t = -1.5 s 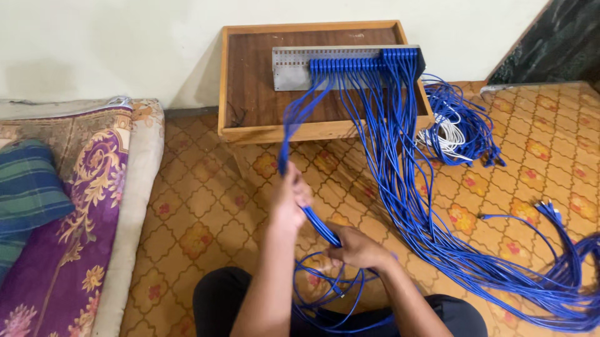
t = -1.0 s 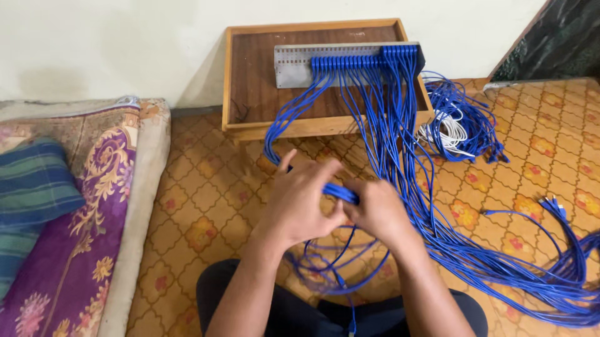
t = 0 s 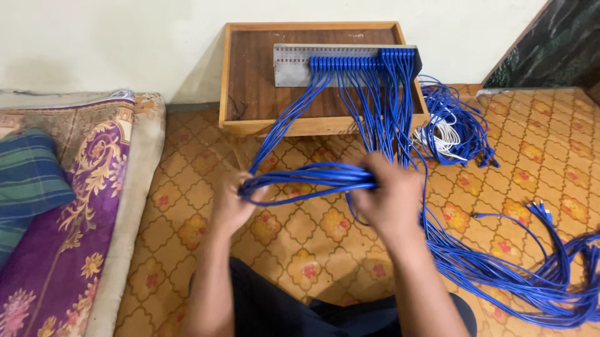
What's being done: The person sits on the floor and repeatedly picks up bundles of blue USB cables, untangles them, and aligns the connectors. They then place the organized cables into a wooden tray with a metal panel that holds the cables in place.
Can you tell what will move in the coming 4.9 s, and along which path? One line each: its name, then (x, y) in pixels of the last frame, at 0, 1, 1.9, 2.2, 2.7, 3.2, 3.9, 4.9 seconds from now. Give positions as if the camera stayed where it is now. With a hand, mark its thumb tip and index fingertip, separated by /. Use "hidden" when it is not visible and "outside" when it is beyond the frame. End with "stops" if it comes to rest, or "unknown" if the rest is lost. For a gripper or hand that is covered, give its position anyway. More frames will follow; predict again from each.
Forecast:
bundle of blue USB cables: (300, 178) (274, 220) (320, 281) (331, 224) (343, 207) (320, 213) (273, 192) (259, 167)
left hand: (269, 187)/(259, 190) (275, 199)/(253, 211) (344, 196)/(368, 215) (334, 156)/(326, 173) (288, 120)/(297, 150) (287, 157)/(294, 178) (236, 133)/(245, 153) (244, 138)/(240, 136)
right hand: (356, 177)/(363, 173) (334, 257)/(337, 259) (321, 249)/(335, 249) (315, 276)/(322, 269) (373, 252)/(344, 213) (317, 214)/(319, 208) (277, 169)/(273, 165) (245, 105)/(242, 102)

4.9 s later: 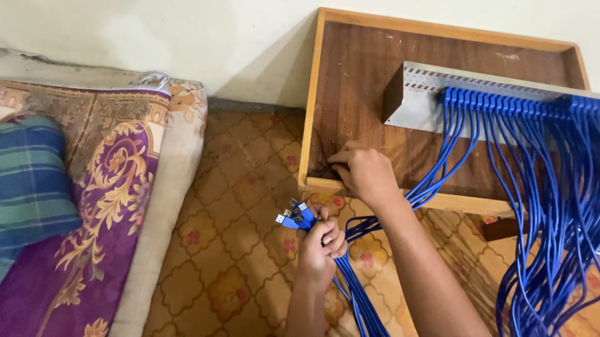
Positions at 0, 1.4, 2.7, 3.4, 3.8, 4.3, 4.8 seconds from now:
bundle of blue USB cables: (352, 281) (368, 301) outside outside outside outside outside
thin black twist tie: (328, 165) (369, 183) outside hidden hidden hidden outside
left hand: (330, 221)/(323, 216) (339, 217)/(341, 225) outside outside outside outside outside
right hand: (336, 166)/(332, 160) (367, 188)/(369, 185) outside outside outside outside outside

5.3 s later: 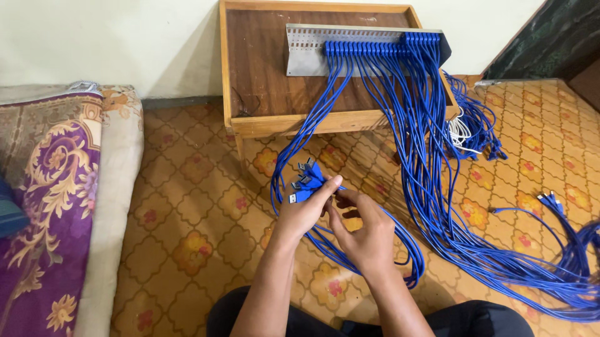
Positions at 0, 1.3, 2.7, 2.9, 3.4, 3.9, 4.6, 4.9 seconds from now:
bundle of blue USB cables: (398, 234) (338, 253) (363, 229) (359, 234) (357, 238) (358, 239) (360, 269) (367, 233)
thin black twist tie: (333, 195) (357, 194) (344, 181) (339, 178) (333, 182) (335, 185) (340, 186) (342, 186)
left hand: (337, 179)/(333, 184) (346, 203)/(352, 188) (338, 180)/(341, 172) (332, 173)/(339, 170) (331, 173)/(338, 174) (335, 175)/(341, 175) (348, 192)/(345, 184) (331, 181)/(333, 173)
right hand: (331, 208)/(341, 192) (363, 190)/(358, 196) (355, 184)/(355, 179) (354, 195)/(348, 174) (342, 193)/(337, 177) (350, 197)/(338, 182) (360, 186)/(356, 194) (358, 191)/(355, 181)

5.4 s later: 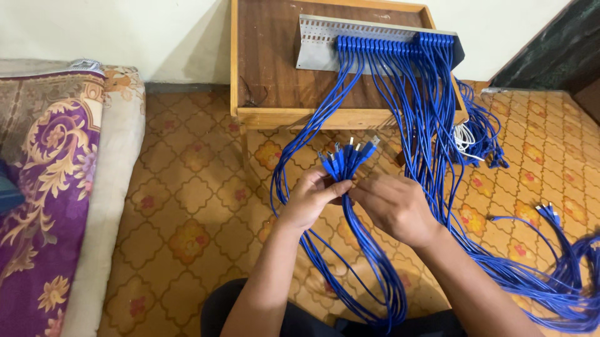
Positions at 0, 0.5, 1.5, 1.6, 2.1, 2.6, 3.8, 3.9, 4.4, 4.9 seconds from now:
bundle of blue USB cables: (370, 248) (396, 242) (387, 233) (378, 288) (394, 245) (398, 253) (409, 287) (414, 292) (439, 316) (485, 333)
left hand: (346, 184)/(349, 176) (363, 200)/(354, 186) (356, 191)/(347, 187) (356, 191)/(349, 188) (358, 188)/(358, 186) (353, 181)/(353, 184) (411, 321)/(399, 318) (407, 325)/(386, 323) outside/(402, 325) (443, 331)/(428, 314)
right hand: (363, 204)/(353, 193) (369, 193)/(366, 201) (360, 195)/(358, 192) (361, 195)/(357, 193) (359, 193)/(368, 200) (339, 205)/(341, 198) (444, 229)/(441, 234) (459, 231)/(454, 240) (482, 261)/(473, 259) (557, 301)/(549, 296)

